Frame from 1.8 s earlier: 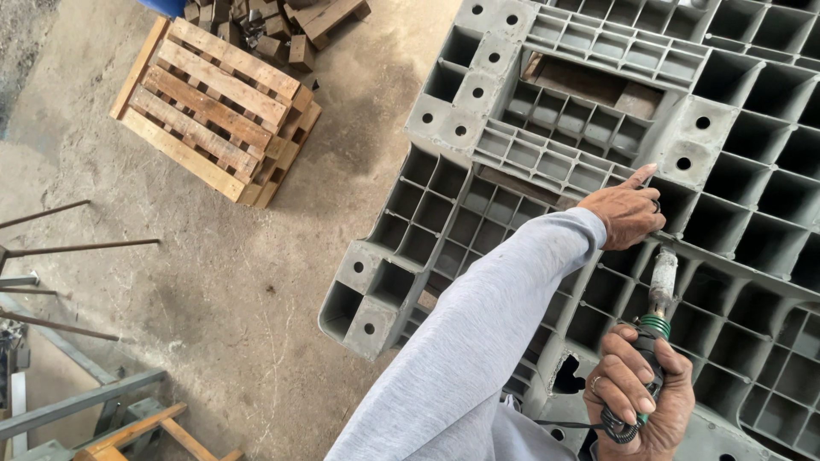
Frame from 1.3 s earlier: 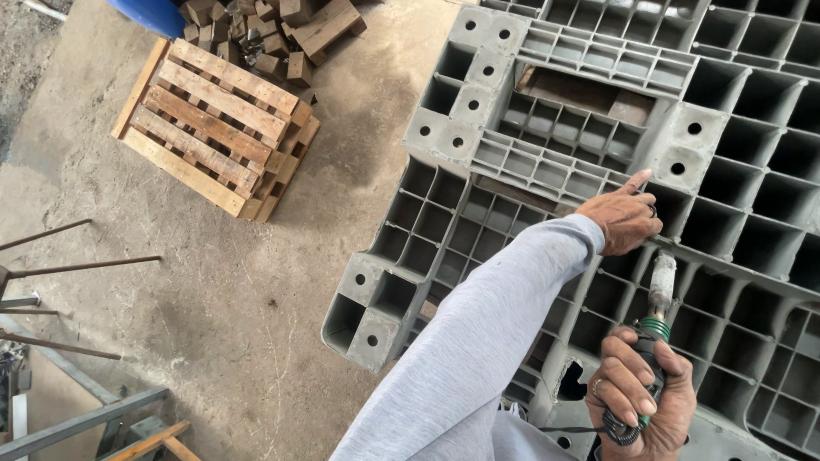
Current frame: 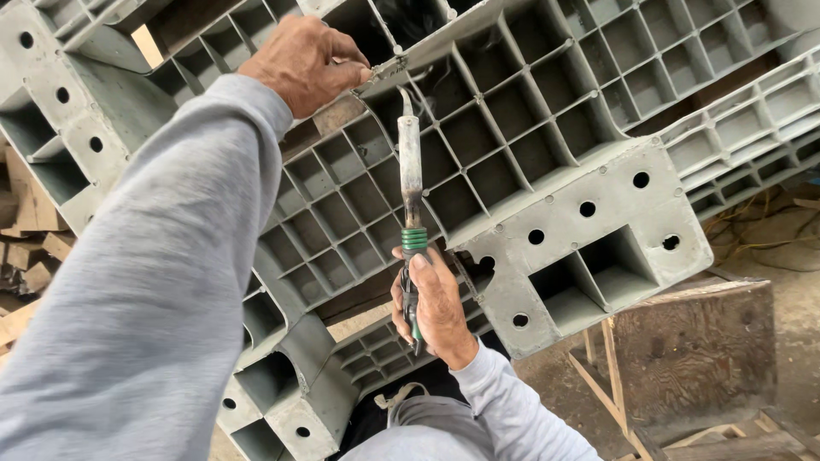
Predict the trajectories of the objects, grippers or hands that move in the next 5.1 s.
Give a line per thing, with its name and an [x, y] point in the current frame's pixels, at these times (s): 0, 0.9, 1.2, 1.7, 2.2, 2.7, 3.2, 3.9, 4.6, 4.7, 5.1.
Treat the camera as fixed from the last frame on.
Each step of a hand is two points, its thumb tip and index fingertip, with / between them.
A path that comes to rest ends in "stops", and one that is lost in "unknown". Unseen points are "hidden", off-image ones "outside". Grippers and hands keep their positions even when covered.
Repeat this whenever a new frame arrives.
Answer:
green-handled soldering iron: [414, 233] [423, 218] [428, 218] [424, 219] [432, 222] [429, 218] [427, 217] [424, 216] [395, 216] stops
left hand: [363, 68]/[361, 65] [350, 90]/[350, 54] [364, 83]/[358, 57] [349, 75]/[343, 61] [349, 92]/[351, 50] [348, 89]/[345, 67] [366, 89]/[370, 75] [377, 95]/[375, 74] [376, 55]/[366, 74] [372, 56]/[364, 74] [381, 56]/[369, 76]
right hand: [422, 256]/[393, 255] [428, 240]/[404, 237] [433, 243]/[409, 238] [430, 245]/[407, 239] [436, 248]/[413, 239] [434, 243]/[410, 237] [432, 241]/[408, 236] [426, 238]/[406, 232] [386, 233]/[380, 233] stops

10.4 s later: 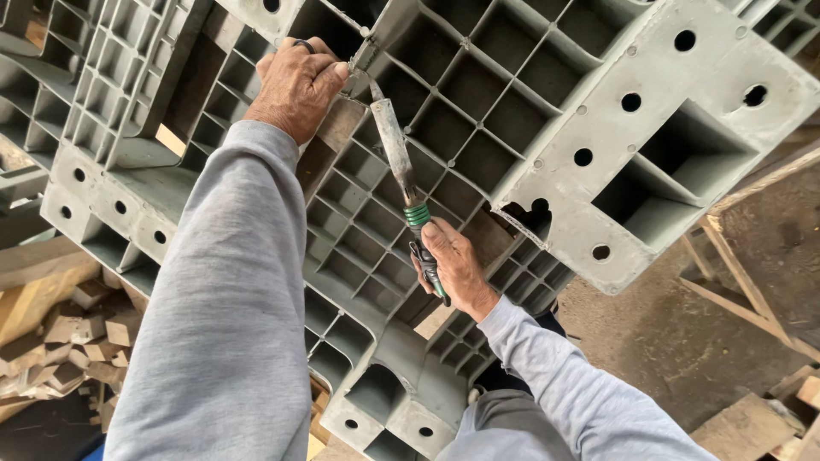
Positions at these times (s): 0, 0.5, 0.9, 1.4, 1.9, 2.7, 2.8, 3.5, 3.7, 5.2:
left hand: [346, 63]/[348, 80] [349, 62]/[349, 80] [351, 63]/[351, 80] [355, 61]/[353, 79] [362, 60]/[358, 74] [363, 58]/[360, 75] [363, 58]/[360, 75] [366, 59]/[359, 74] [369, 67]/[360, 70] [380, 77]/[371, 79]
right hand: [430, 225]/[409, 229] [420, 229]/[402, 235] [419, 227]/[401, 237] [416, 228]/[399, 237] [431, 240]/[412, 243] [428, 237]/[410, 240] [426, 236]/[410, 238] [428, 236]/[410, 237] [429, 235]/[413, 238] [429, 238]/[424, 247]

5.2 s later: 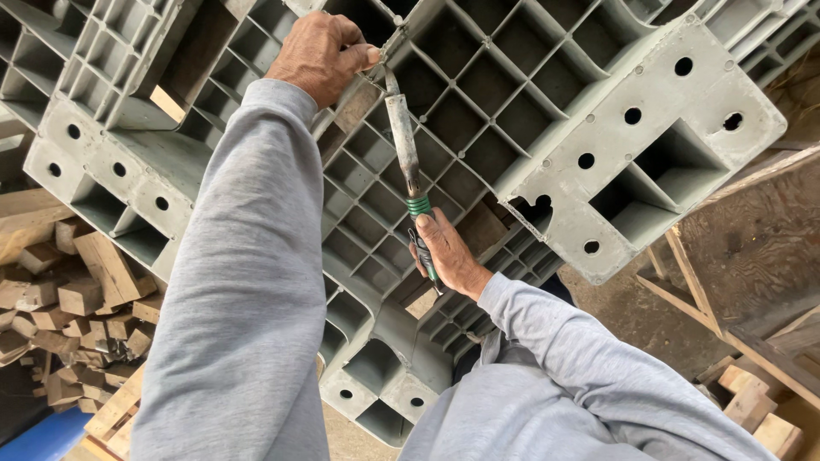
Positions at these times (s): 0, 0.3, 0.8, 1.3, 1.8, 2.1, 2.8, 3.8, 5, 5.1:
left hand: [378, 53]/[367, 56] [372, 56]/[363, 60] [365, 61]/[355, 73] [367, 60]/[358, 69] [363, 59]/[354, 59] [361, 58]/[350, 65] [368, 59]/[360, 64] [389, 61]/[379, 64] stops
right hand: [425, 218]/[416, 229] [426, 218]/[418, 230] [429, 215]/[422, 233] [428, 217]/[420, 232] [440, 219]/[432, 239] [437, 219]/[430, 241] [435, 220]/[427, 241] [419, 224]/[411, 243] stops

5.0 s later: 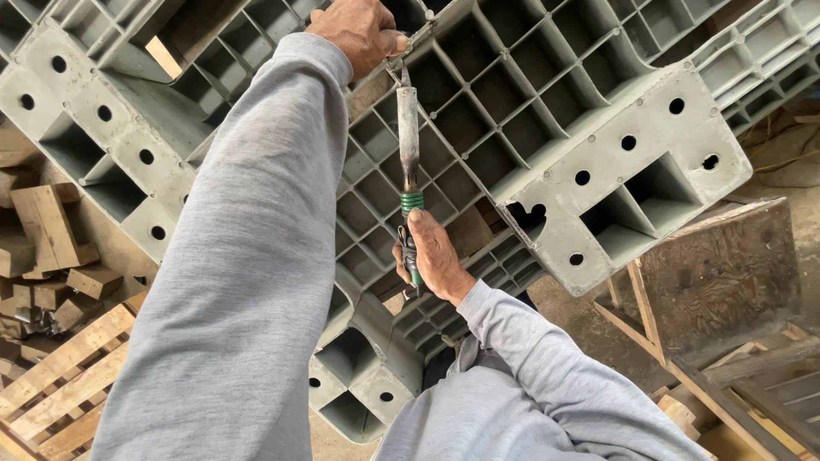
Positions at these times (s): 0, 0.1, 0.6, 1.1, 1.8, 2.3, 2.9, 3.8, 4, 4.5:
green-handled soldering iron: [411, 199] [412, 199] [429, 199] [428, 207] [423, 206] [409, 207] [406, 207] [406, 207] [409, 204] [460, 227]
left hand: [406, 43]/[395, 51] [406, 43]/[395, 48] [408, 43]/[397, 46] [406, 43]/[397, 39] [408, 46]/[396, 50] [407, 47]/[392, 55] [409, 47]/[397, 48] [412, 45]/[400, 44] [414, 46]/[402, 46] outside
right hand: [418, 213]/[404, 234] [417, 212]/[404, 233] [437, 212]/[423, 232] [438, 222]/[425, 241] [431, 220]/[421, 235] [412, 222]/[400, 237] [412, 222]/[396, 236] [409, 220]/[396, 236] [415, 220]/[402, 235] [458, 252]/[460, 253]

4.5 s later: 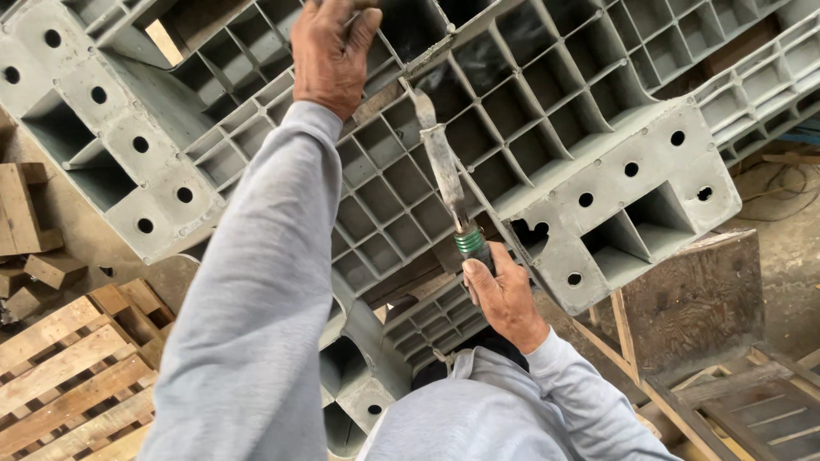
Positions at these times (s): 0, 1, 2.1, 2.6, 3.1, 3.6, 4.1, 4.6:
green-handled soldering iron: [468, 237] [456, 215] [471, 200] [477, 198] [467, 211] [415, 254] [435, 249] [427, 249]
left hand: [380, 10]/[372, 1] [353, 6]/[337, 13] [339, 17]/[312, 2] [331, 14]/[301, 7] [348, 3]/[321, 2] [346, 71]/[357, 95] [363, 76]/[369, 103] [370, 75]/[362, 105]
right hand: [467, 262]/[466, 262] [459, 237]/[458, 242] [480, 218]/[484, 241] [488, 214]/[487, 233] [474, 231]/[474, 248] [417, 275]/[421, 289] [434, 266]/[436, 275] [427, 269]/[432, 273]

